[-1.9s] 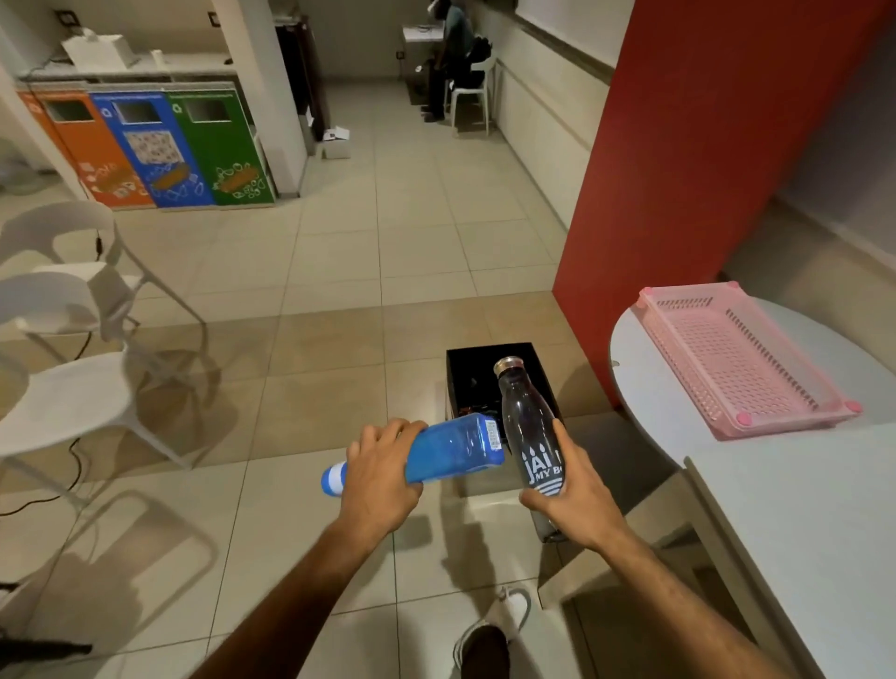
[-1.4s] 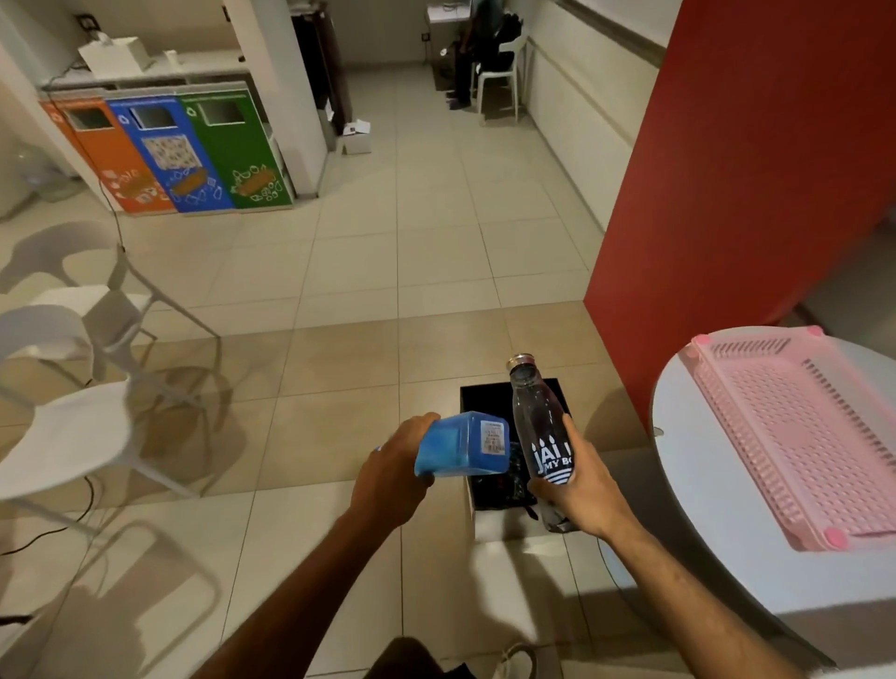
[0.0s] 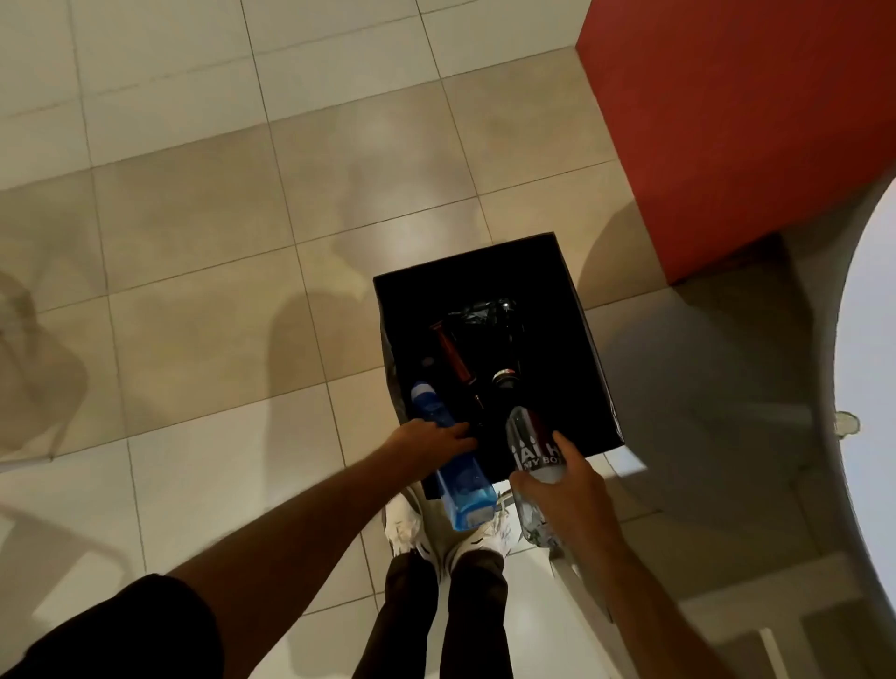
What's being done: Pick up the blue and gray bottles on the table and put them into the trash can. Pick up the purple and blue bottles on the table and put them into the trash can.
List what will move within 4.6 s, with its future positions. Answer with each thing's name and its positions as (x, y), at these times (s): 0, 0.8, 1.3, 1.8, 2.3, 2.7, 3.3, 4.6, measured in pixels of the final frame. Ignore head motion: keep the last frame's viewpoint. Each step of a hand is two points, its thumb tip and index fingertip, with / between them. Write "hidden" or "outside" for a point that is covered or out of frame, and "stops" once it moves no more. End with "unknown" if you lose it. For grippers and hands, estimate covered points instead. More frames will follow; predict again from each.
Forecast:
gray bottle with white lettering: (529, 459) (498, 442) hidden hidden hidden hidden hidden hidden
left hand: (435, 466)/(471, 434) (436, 428)/(447, 376) (483, 423)/(488, 326) unknown
right hand: (509, 475)/(551, 436) (484, 463)/(497, 447) (605, 512)/(640, 418) unknown

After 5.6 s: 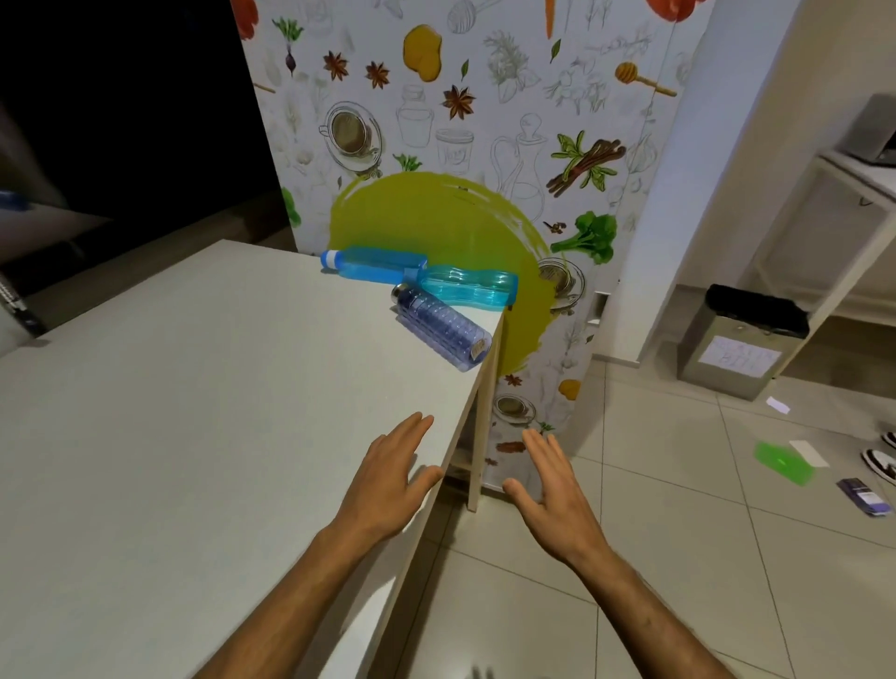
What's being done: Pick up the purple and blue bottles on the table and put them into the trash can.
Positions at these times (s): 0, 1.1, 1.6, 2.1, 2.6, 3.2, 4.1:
purple textured bottle with metal cap: (442, 323) (442, 323) (438, 318) (427, 323) (427, 347) (426, 557) hidden
curvy teal-blue bottle: (463, 286) (463, 286) (463, 286) (451, 290) (447, 311) (432, 448) hidden
left hand: (443, 459)/(430, 409) (481, 318)/(455, 297) (473, 325)/(437, 294) (458, 335)/(411, 295) (457, 356)/(412, 319) (474, 546)/(404, 538) unknown
right hand: (508, 473)/(528, 423) (513, 336)/(518, 298) (474, 285)/(470, 257) (459, 307)/(444, 265) (458, 322)/(432, 282) (450, 485)/(388, 411) unknown

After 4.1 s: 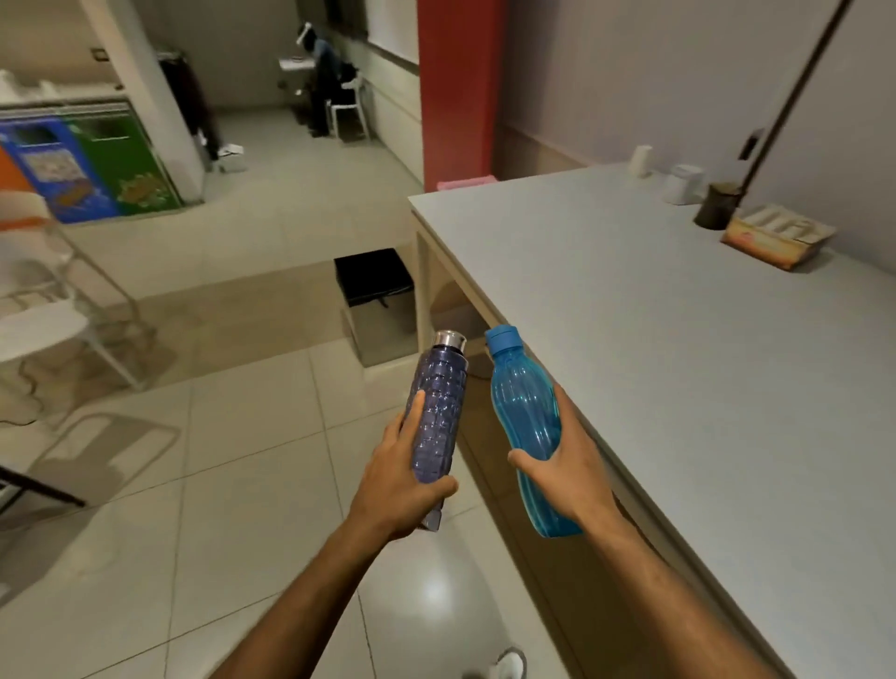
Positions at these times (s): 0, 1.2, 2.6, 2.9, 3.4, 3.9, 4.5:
purple textured bottle with metal cap: (437, 427) (338, 245) (307, 171) (306, 160) (311, 165) (328, 189) (344, 247)
curvy teal-blue bottle: (532, 431) (398, 250) (352, 170) (359, 168) (368, 182) (372, 210) (370, 285)
left hand: (458, 485)/(421, 390) (353, 275)/(323, 224) (321, 182)/(299, 161) (314, 167)/(297, 150) (317, 170)/(304, 160) (334, 193)/(322, 186) (346, 248)/(338, 250)
right hand: (508, 457)/(540, 385) (379, 252)/(400, 208) (339, 151)/(353, 138) (343, 149)/(357, 132) (352, 164)/(367, 150) (356, 192)/(369, 191) (359, 268)/(371, 280)

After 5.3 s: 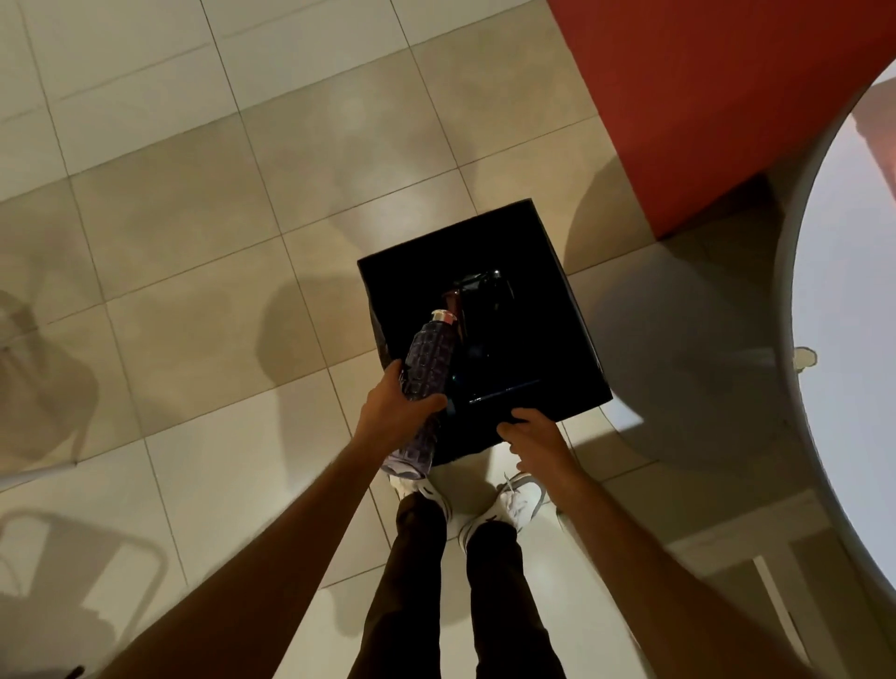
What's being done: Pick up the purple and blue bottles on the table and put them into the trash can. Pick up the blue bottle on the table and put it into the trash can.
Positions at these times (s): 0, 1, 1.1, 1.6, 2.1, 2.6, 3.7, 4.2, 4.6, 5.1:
left hand: (448, 404)/(413, 371) (579, 481)/(550, 383) (633, 531)/(608, 400) unknown
right hand: (500, 432)/(509, 417) (705, 529)/(721, 465) (807, 617)/(835, 516) unknown

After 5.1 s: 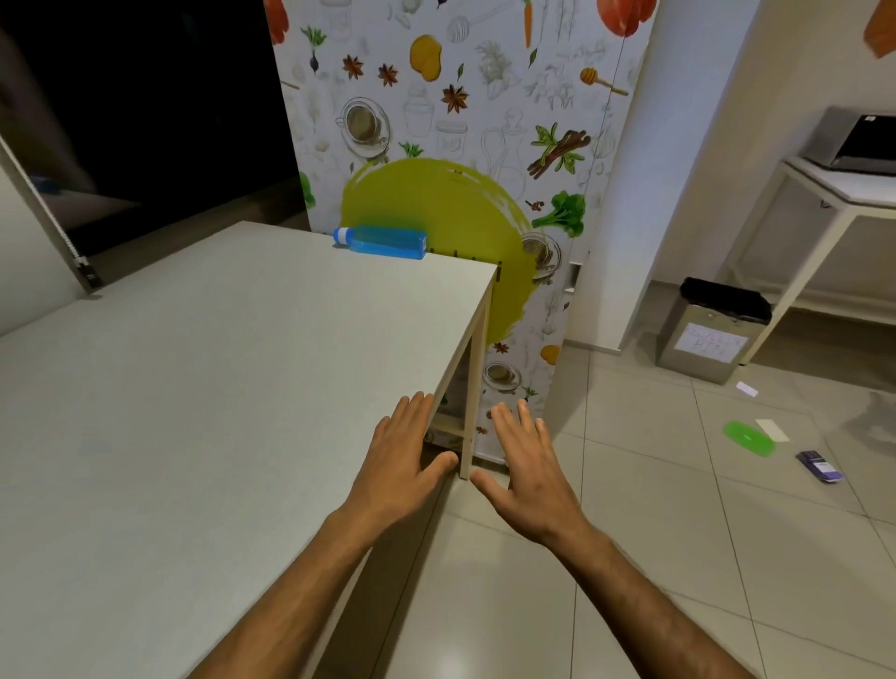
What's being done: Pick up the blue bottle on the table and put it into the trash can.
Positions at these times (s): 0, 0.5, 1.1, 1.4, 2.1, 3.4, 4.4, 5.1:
square blue bottle with white neck band: (382, 241) (382, 241) (382, 241) (382, 241) (380, 238) (289, 440) hidden hidden
left hand: (458, 448)/(430, 389) (445, 349)/(426, 312) (428, 282)/(402, 263) (412, 262)/(389, 245) (394, 246)/(370, 233) (336, 408)/(275, 437) unknown
right hand: (472, 467)/(495, 402) (465, 360)/(481, 317) (445, 280)/(447, 251) (430, 256)/(431, 230) (400, 250)/(395, 227) (367, 416)/(303, 402) unknown

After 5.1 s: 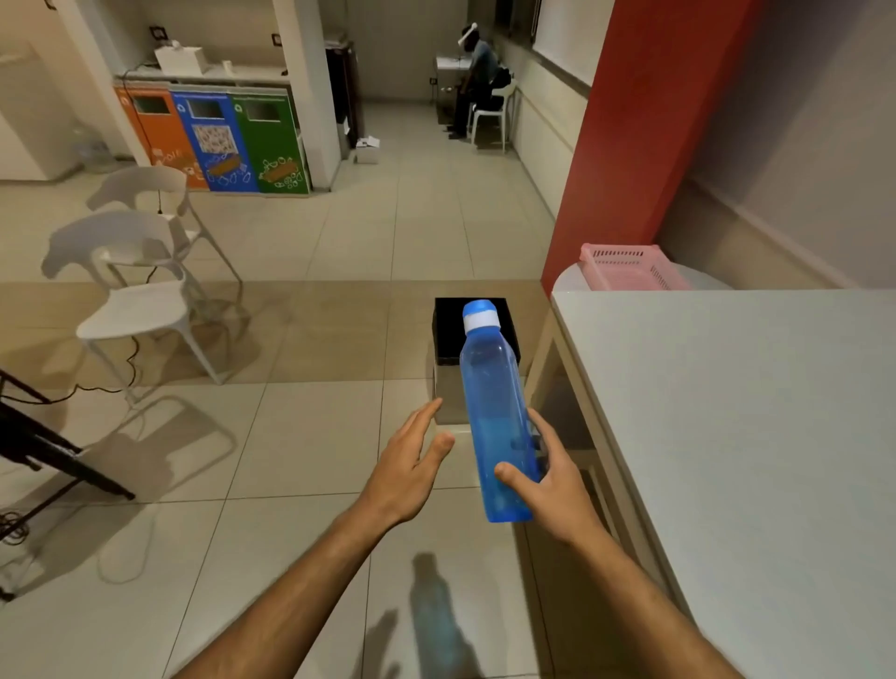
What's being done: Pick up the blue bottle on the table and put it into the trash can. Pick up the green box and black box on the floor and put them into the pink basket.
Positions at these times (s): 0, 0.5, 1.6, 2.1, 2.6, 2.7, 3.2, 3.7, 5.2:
square blue bottle with white neck band: (497, 413) (476, 285) (471, 215) (487, 253) (473, 307) (467, 316) hidden hidden hidden
left hand: (450, 427)/(438, 393) (445, 298)/(428, 282) (431, 219)/(426, 212) (441, 227)/(435, 226) (444, 276)/(442, 270) (444, 284)/(442, 279) (445, 285)/(445, 281) (475, 238)/(485, 229) (411, 446)/(456, 476)
right hand: (494, 462)/(525, 405) (479, 314)/(494, 281) (466, 231)/(483, 214) (482, 259)/(494, 257) (470, 308)/(477, 315) (466, 316)/(472, 325) (460, 313)/(468, 319) (488, 247)/(502, 246) (383, 481)/(391, 539)

